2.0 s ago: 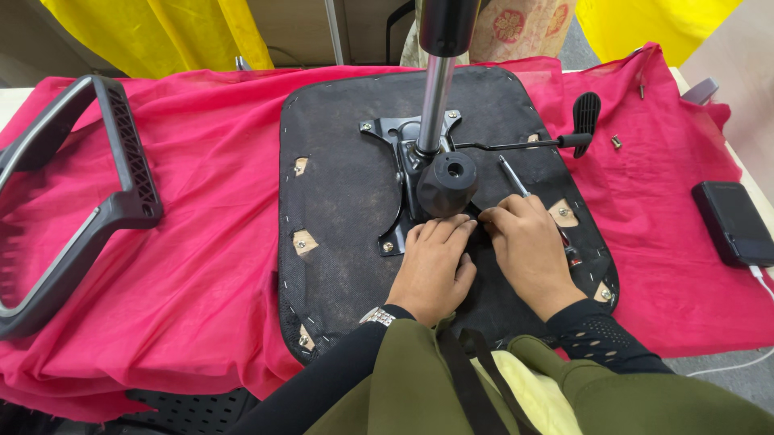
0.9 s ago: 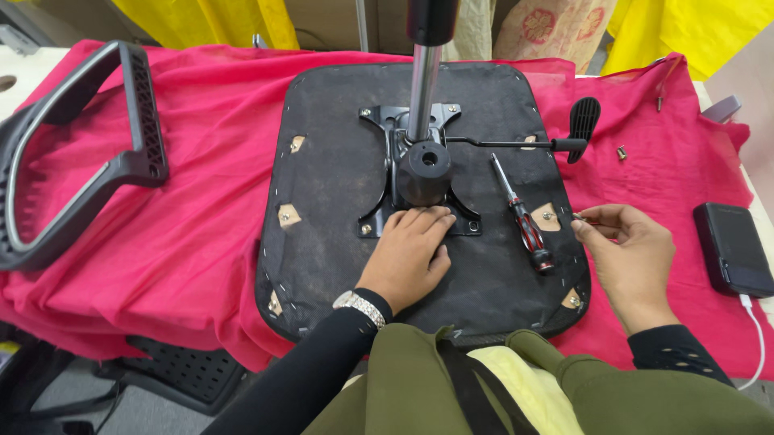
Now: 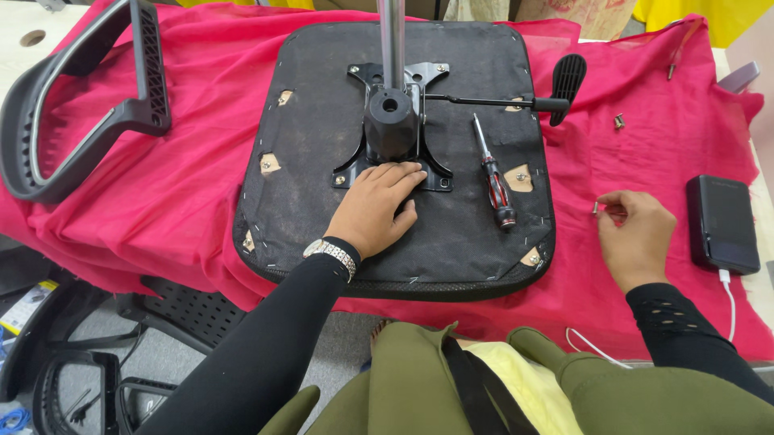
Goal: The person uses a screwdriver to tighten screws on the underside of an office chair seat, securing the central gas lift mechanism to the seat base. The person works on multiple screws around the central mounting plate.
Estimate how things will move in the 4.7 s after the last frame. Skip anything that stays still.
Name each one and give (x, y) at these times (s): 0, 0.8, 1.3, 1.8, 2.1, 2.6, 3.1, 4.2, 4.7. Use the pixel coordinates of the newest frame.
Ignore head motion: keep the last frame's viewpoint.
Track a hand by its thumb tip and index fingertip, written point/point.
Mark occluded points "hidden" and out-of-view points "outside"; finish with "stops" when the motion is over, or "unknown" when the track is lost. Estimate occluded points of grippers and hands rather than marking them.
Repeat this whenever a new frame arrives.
red and black screwdriver: (495, 180) (498, 178) (527, 217) (508, 191) (458, 209) (406, 224) (410, 218) (366, 148) (355, 137)
left hand: (413, 205)/(423, 175) (412, 202)/(416, 180) (404, 195)/(404, 181) (388, 185)/(388, 171) (373, 188)/(369, 157) (357, 186)/(346, 160) (358, 191)/(350, 166) (350, 198)/(337, 173) (350, 198)/(337, 173)
right hand: (606, 209)/(605, 204) (497, 223)/(491, 185) (508, 240)/(513, 211) (479, 185)/(490, 177) (424, 199)/(441, 191) (372, 208)/(392, 209) (382, 195)/(398, 203) (338, 154)/(361, 90) (328, 145)/(342, 105)

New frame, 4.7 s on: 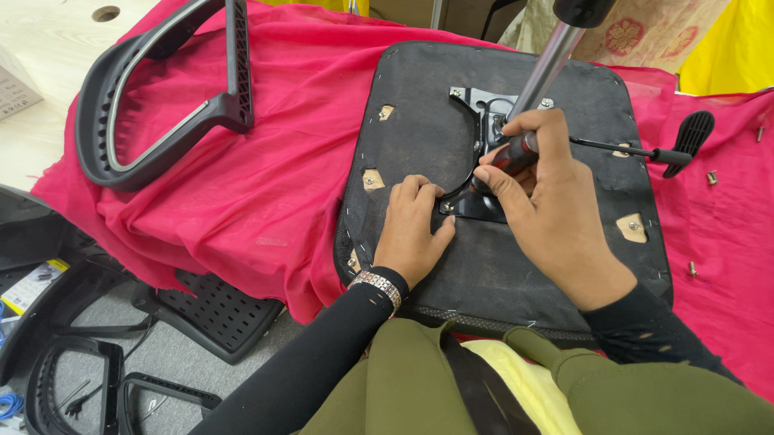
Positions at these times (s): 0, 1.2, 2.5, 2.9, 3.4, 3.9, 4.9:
red and black screwdriver: (501, 163) (482, 146) (483, 150) (472, 143) (480, 143) (484, 140) (466, 142)
right hand: (481, 169)/(512, 131) (479, 120)/(488, 109) (492, 76)/(498, 128) (466, 79)/(467, 99) (483, 73)/(480, 108) (500, 62)/(490, 110) (463, 82)/(481, 85)

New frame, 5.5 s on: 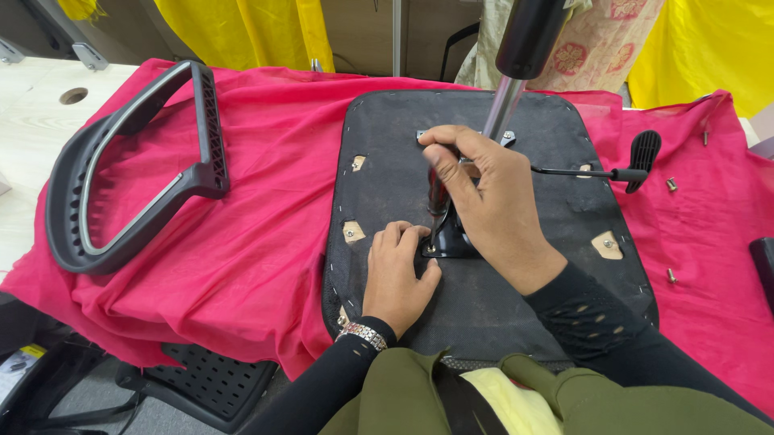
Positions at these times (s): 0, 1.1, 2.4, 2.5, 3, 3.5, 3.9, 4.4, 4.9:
right hand: (427, 155)/(425, 141) (443, 161)/(448, 130) (455, 166)/(454, 134) (449, 167)/(454, 138) (447, 166)/(455, 139) (453, 161)/(459, 135) (453, 162)/(458, 135) (448, 168)/(450, 142) (456, 165)/(458, 140)

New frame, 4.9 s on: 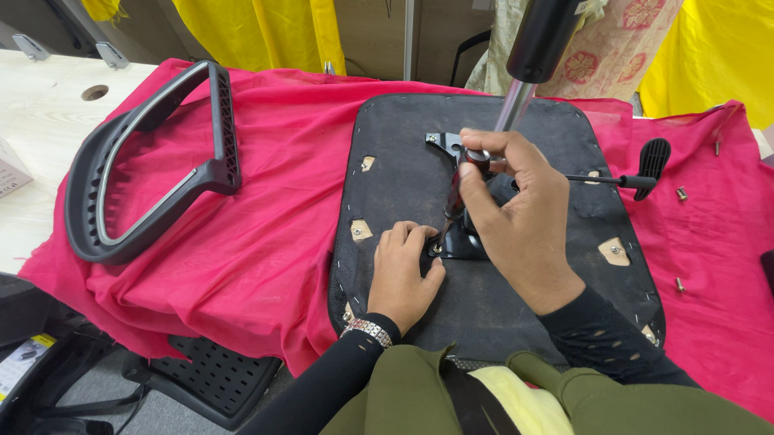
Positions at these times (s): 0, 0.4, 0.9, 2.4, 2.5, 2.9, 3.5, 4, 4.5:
right hand: (464, 165)/(466, 141) (472, 163)/(474, 133) (463, 169)/(475, 138) (467, 164)/(475, 137) (473, 163)/(473, 137) (478, 162)/(479, 142) (482, 164)/(483, 137) (480, 166)/(484, 139) (466, 172)/(472, 145)

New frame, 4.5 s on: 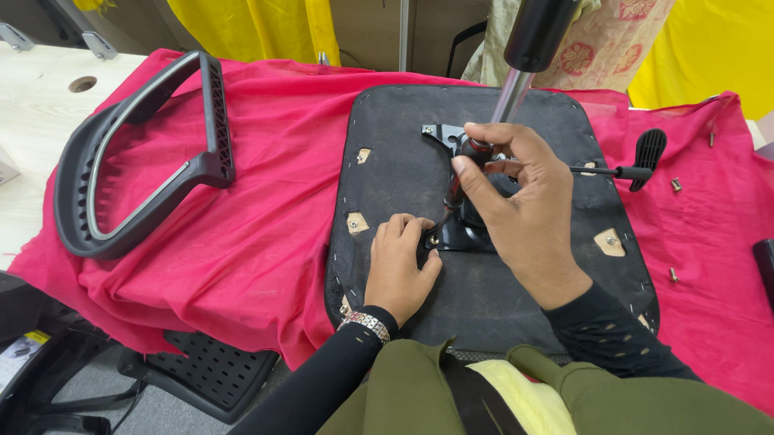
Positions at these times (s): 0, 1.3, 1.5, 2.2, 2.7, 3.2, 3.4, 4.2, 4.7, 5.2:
red and black screwdriver: (458, 184) (465, 184) (465, 184) (463, 184) (457, 178) (447, 187) (452, 181) (467, 177) (470, 184) (479, 185)
small silver screw: (433, 240) (434, 241) (433, 242) (433, 241) (419, 235) (412, 234) (415, 233) (439, 235) (446, 240) (447, 241)
right hand: (463, 161)/(469, 133) (478, 159)/(480, 128) (476, 157)/(480, 128) (474, 152)/(480, 131) (475, 148)/(477, 123) (465, 161)/(475, 140) (466, 152)/(475, 134) (474, 150)/(481, 122) (479, 163)/(484, 130) (487, 167)/(486, 134)

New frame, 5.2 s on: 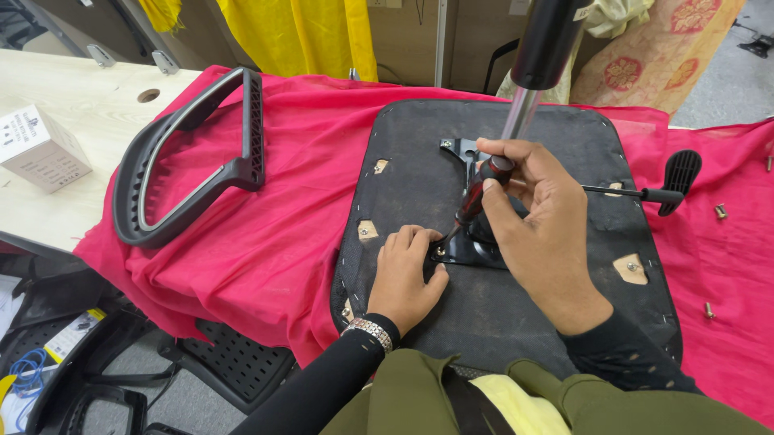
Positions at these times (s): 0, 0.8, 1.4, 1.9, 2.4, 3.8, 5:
red and black screwdriver: (474, 198) (446, 200) (445, 189) (445, 188) (446, 192) (453, 191) (456, 190)
right hand: (483, 181)/(482, 147) (442, 176)/(463, 158) (451, 166)/(457, 132) (454, 162)/(453, 131) (450, 163)/(455, 139) (455, 170)/(465, 146) (466, 168)/(464, 140)

